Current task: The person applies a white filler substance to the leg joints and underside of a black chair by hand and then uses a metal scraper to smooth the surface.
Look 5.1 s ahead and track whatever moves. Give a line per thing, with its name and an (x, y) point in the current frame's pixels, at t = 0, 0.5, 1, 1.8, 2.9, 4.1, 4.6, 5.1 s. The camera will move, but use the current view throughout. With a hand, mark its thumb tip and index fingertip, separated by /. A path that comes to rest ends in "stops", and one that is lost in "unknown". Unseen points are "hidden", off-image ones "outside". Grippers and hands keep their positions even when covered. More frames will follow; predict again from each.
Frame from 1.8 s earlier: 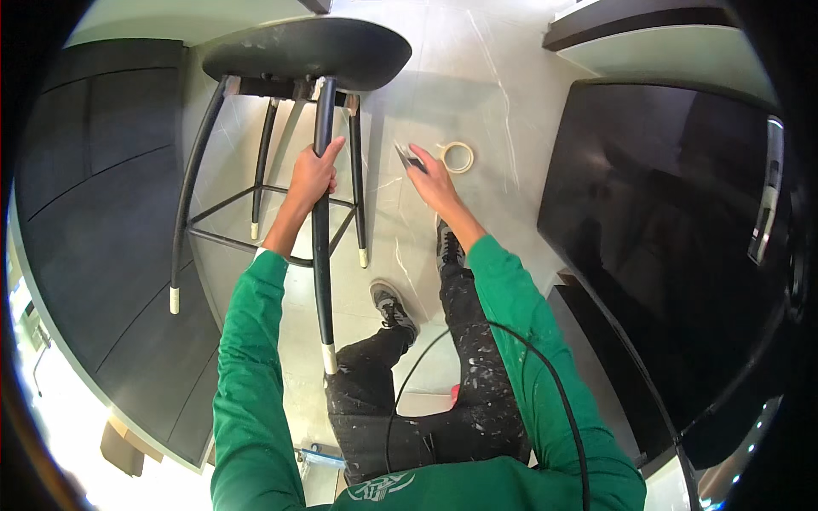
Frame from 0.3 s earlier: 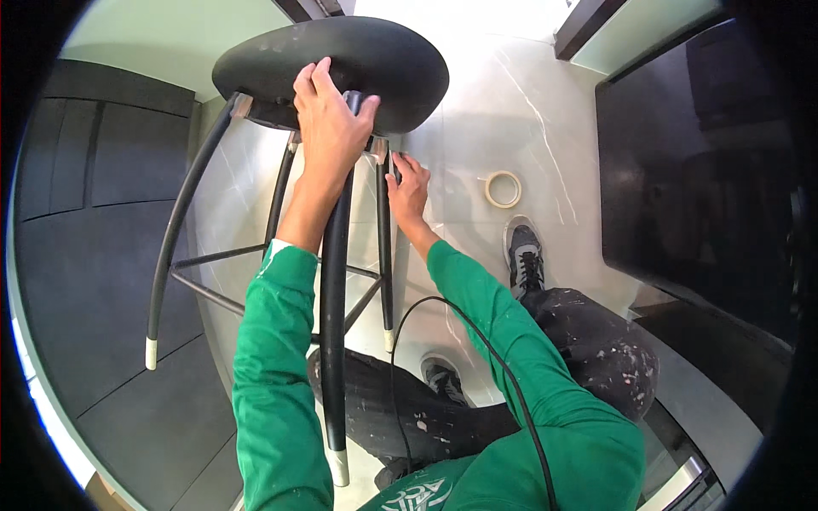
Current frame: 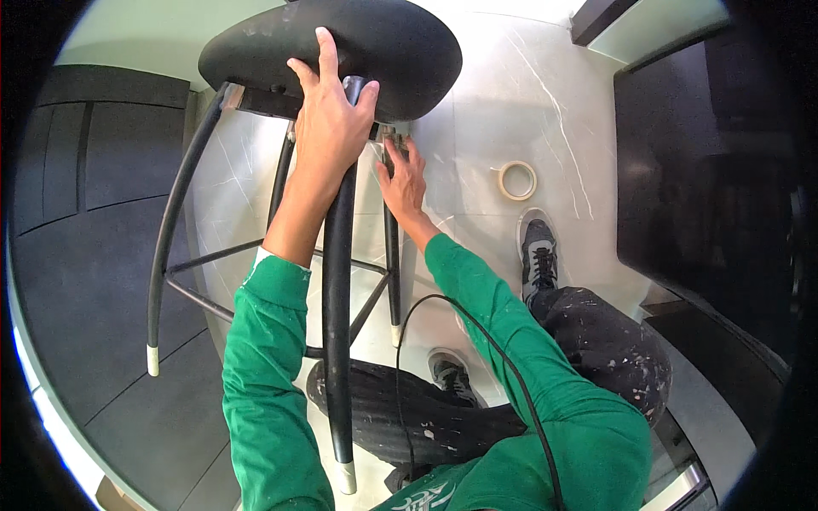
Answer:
flat gray scraper: (396, 151) (397, 139) (392, 150) (391, 152) (401, 135) (395, 138) (390, 156) (394, 133)
right hand: (381, 166)/(389, 139) (386, 158)/(390, 136) (384, 169)/(384, 143) (383, 168)/(384, 138) (392, 150)/(392, 124) (386, 158)/(385, 132) (382, 172)/(379, 148) (383, 158)/(382, 129)

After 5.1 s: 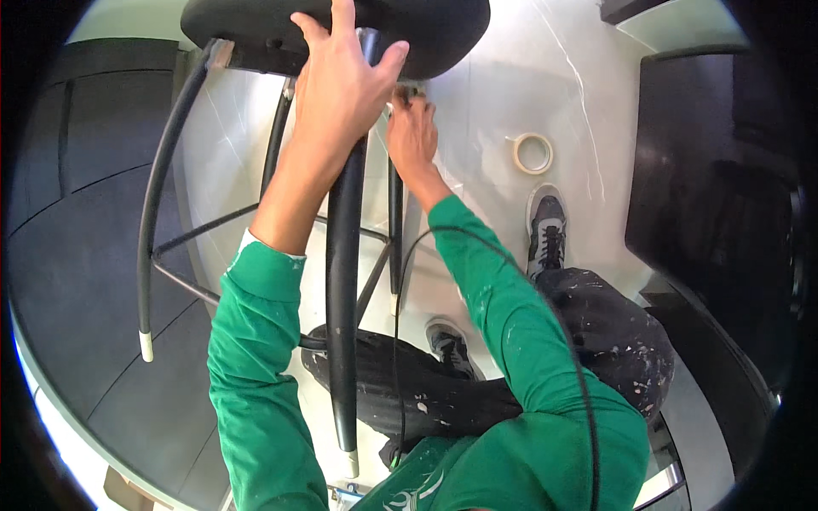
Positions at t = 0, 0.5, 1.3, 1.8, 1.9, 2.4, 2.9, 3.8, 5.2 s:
black bar stool with taped feet: (304, 83) (296, 95) (313, 67) (296, 82) (291, 83) (287, 84) (295, 80) stops
flat gray scraper: (409, 97) (402, 123) (422, 94) (425, 140) (425, 153) (416, 158) (414, 132) (405, 111) (403, 103)
left hand: (410, 45)/outside (397, 51)/outside (414, 41)/outside (386, 54)/outside (384, 52)/outside (388, 54)/outside (395, 47)/outside (398, 44)/outside (401, 44)/outside
right hand: (396, 123)/(397, 92) (391, 145)/(392, 119) (406, 110)/(407, 84) (413, 140)/(431, 121) (410, 145)/(418, 135) (418, 136)/(416, 128) (403, 112)/(407, 116) (391, 105)/(396, 96) (391, 98)/(392, 96)

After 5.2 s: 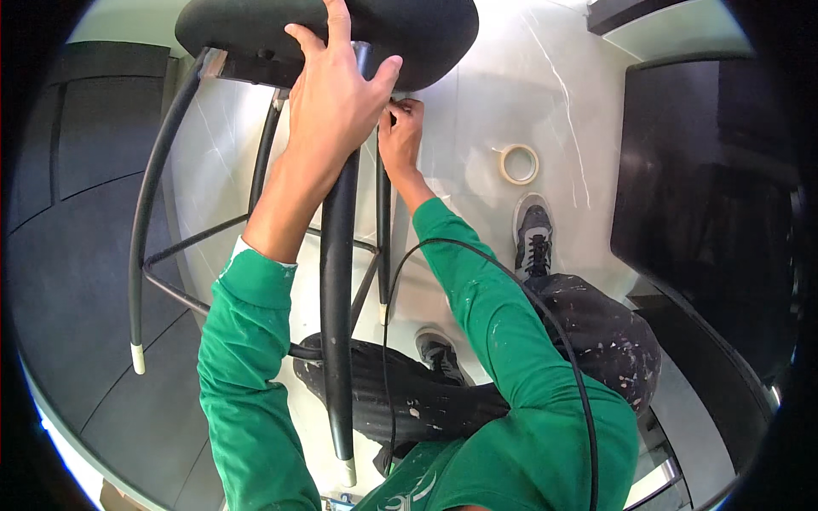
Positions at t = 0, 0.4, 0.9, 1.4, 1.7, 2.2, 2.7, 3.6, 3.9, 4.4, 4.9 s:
flat gray scraper: (394, 115) (392, 126) (394, 126) (392, 136) (389, 129) (393, 122) (391, 126) (391, 122) (394, 119) (389, 131) (395, 117)
right hand: (383, 110)/(384, 107) (382, 117)/(384, 113) (382, 118)/(387, 118) (379, 125)/(383, 122) (378, 121)/(381, 117) (380, 122)/(380, 115) (380, 129)/(383, 121) (380, 119)/(383, 108) (382, 120)/(384, 111) (379, 134)/(379, 126) (378, 120)/(379, 111)

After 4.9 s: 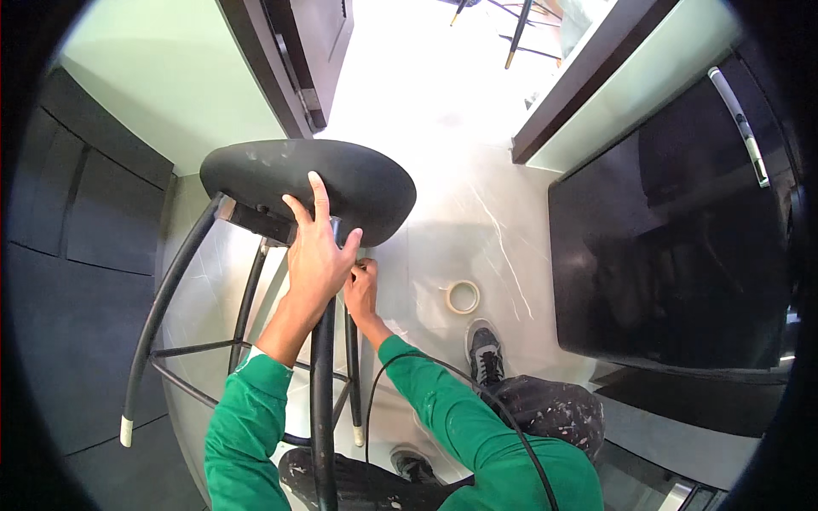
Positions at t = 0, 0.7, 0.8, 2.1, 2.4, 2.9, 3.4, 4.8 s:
black bar stool with taped feet: (286, 243) (281, 246) (280, 247) (279, 248) (297, 235) (275, 254) (273, 256) (303, 145)
black bar stool with gold-tipped legs: (514, 18) (514, 18) (514, 18) (514, 18) (514, 18) (514, 18) (514, 18) outside
flat gray scraper: (359, 268) (354, 274) (355, 276) (386, 327) (504, 234) (574, 226) (518, 204) (504, 201)
left hand: (354, 231)/(306, 171) (353, 233)/(304, 173) (350, 234)/(301, 175) (343, 239)/(297, 178) (335, 250)/(305, 176) (311, 257)/(288, 192) (295, 244)/(276, 223) outside
right hand: (345, 270)/(346, 263) (345, 273)/(347, 266) (344, 281)/(346, 274) (363, 320)/(360, 320) (482, 254)/(490, 244) (542, 210)/(540, 197) (507, 205)/(508, 199) (496, 201)/(503, 181)

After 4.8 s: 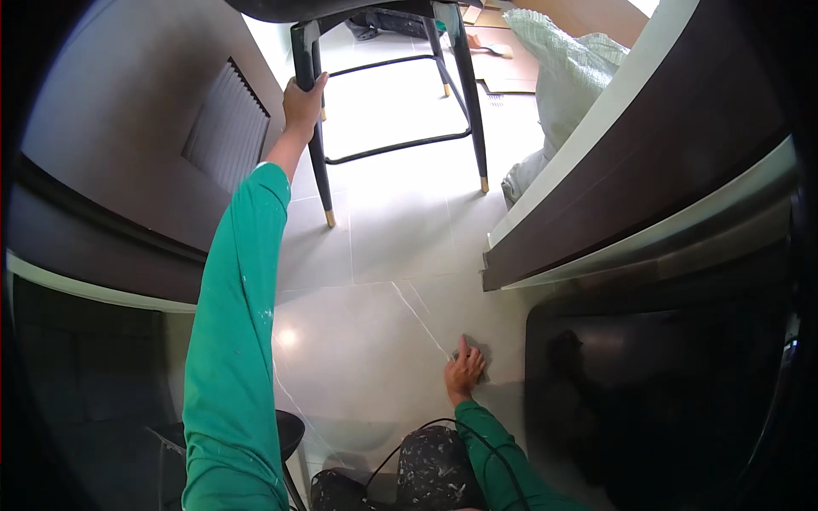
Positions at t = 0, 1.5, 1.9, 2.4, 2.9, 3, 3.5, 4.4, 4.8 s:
black bar stool with taped feet: (236, 457) (236, 457) (236, 457) (236, 457) (218, 373) (216, 370) (224, 340) (242, 293) (242, 293)
black bar stool with gold-tipped legs: (383, 57) (355, 95) (342, 76) stops
flat gray scraper: (463, 362) (486, 304) (484, 301) (472, 287) (473, 281) (461, 282) (419, 264) (303, 298) (307, 298)
left hand: (326, 76)/(315, 83) (303, 124)/(290, 123) (225, 293)/(212, 236) (175, 496)/(162, 483) (231, 472)/(221, 471) (230, 467)/(222, 469) (239, 419)/(236, 424) (289, 316)/(282, 301) (288, 304)/(283, 290)
right hand: (456, 358)/(464, 336) (476, 297)/(483, 273) (473, 294)/(479, 271) (459, 271)/(470, 256) (455, 254)/(454, 259) (444, 253)/(442, 257) (392, 241)/(395, 241) (287, 275)/(292, 254) (282, 312)/(291, 307)

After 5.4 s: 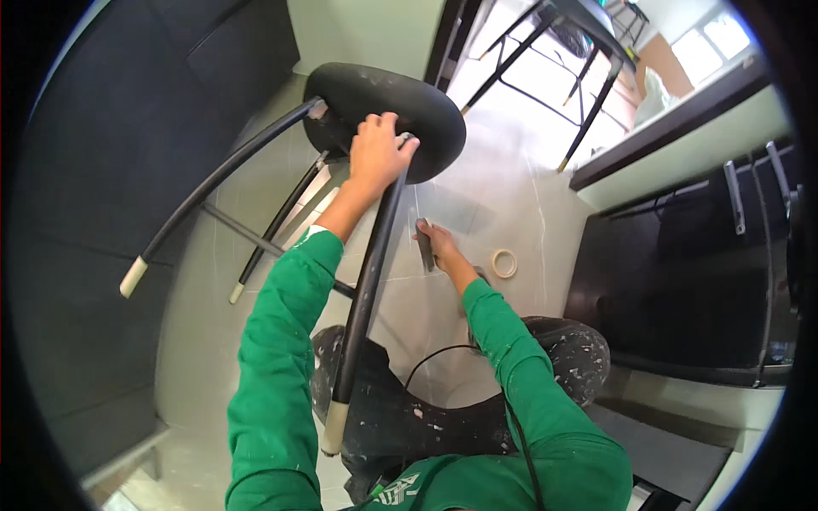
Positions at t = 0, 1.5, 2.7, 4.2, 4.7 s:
black bar stool with taped feet: (358, 160) (375, 169) (382, 177) (388, 177) (389, 178)
flat gray scraper: (426, 248) (427, 214) (436, 217) (441, 218) (444, 214)
left hand: (414, 146)/(393, 123) (468, 177)/(445, 163) (473, 180)/(451, 171) stops
right hand: (416, 223)/(414, 231) (417, 214)/(425, 206) (426, 220)/(432, 213) (433, 221)/(437, 212) (433, 216)/(439, 208)

